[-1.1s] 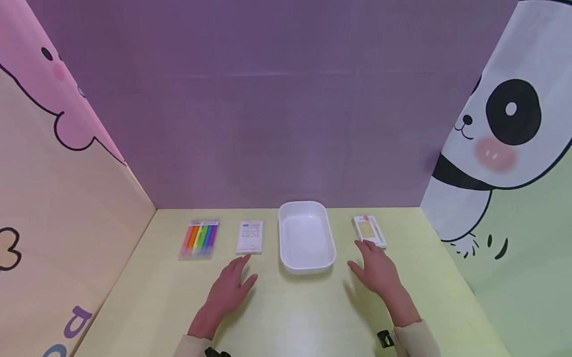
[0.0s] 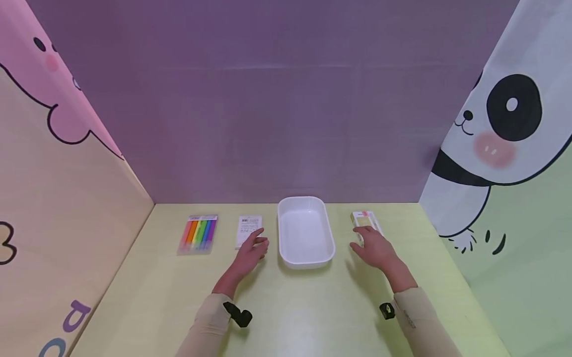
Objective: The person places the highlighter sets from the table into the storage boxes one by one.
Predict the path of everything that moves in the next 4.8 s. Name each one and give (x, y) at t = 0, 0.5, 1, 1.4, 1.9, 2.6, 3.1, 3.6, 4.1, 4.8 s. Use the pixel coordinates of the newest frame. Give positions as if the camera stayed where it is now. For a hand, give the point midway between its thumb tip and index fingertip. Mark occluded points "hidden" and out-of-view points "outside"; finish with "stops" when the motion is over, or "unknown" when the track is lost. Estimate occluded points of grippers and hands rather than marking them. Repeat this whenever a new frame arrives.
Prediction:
left hand: (259, 234) (262, 226) (266, 220) (269, 218) (271, 216) stops
right hand: (343, 235) (340, 236) (342, 237) (343, 238) (347, 229) (350, 218) (352, 215) (355, 218) (354, 223) (355, 223)

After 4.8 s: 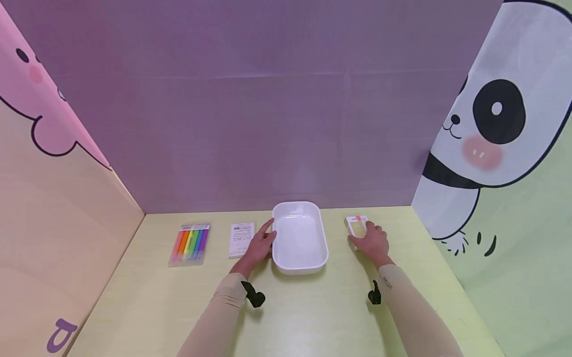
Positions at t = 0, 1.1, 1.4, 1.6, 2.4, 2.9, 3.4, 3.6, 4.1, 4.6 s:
white highlighter box with yellow window: (360, 231) (352, 223) (349, 219) (345, 215) (329, 210) (317, 210) (308, 211) (305, 211) (298, 215) (295, 218)
right hand: (349, 227) (341, 220) (338, 217) (336, 214) (320, 211) (309, 211) (300, 213) (297, 213) (290, 215) (288, 218)

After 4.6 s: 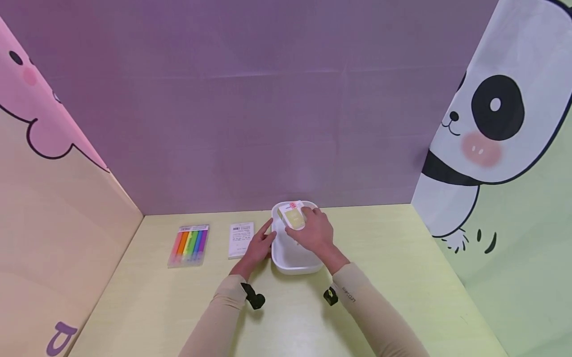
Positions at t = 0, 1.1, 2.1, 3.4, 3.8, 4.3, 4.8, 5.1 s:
white highlighter box with yellow window: (294, 217) (299, 241) stops
left hand: (267, 223) (267, 224) (267, 224) (266, 223) (258, 225) (245, 232) (234, 235) (233, 237)
right hand: (286, 217) (308, 217) (312, 224) stops

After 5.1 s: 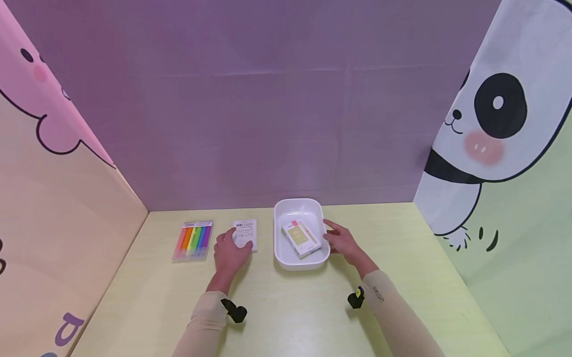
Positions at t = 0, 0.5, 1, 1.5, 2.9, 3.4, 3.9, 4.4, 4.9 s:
white highlighter box with printed text: (245, 236) (245, 236) (244, 236) (244, 236) (247, 233) (252, 226) (256, 220) (262, 216) (269, 216)
left hand: (236, 234) (237, 235) (240, 237) (239, 240) (240, 237) (244, 231) (249, 226) (256, 223) (262, 223)

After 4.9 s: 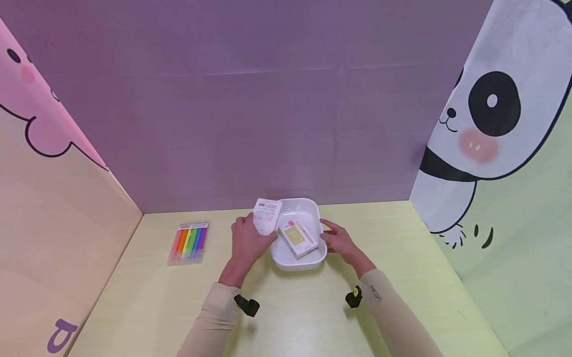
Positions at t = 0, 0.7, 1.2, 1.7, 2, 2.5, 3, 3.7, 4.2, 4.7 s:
white highlighter box with printed text: (265, 216) (277, 217) (284, 217) (294, 217) (296, 217) (297, 238) stops
left hand: (258, 224) (269, 223) (275, 224) (283, 223) (285, 223) (284, 217) (279, 218) (258, 220) (245, 221) (227, 225)

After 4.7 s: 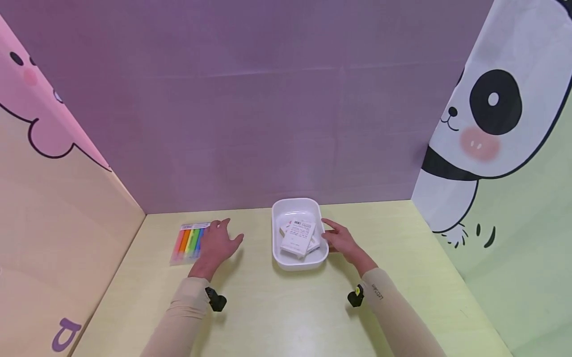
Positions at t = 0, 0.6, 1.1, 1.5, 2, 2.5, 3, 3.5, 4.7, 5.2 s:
clear pack of rainbow highlighters: (191, 243) (191, 243) (191, 243) (191, 243) (192, 242) (192, 242) (191, 243) (191, 245) (213, 232) (228, 222)
left hand: (229, 225) (211, 234) (198, 240) (195, 241) (194, 238) (193, 237) (193, 244) (191, 246) (207, 232) (221, 224)

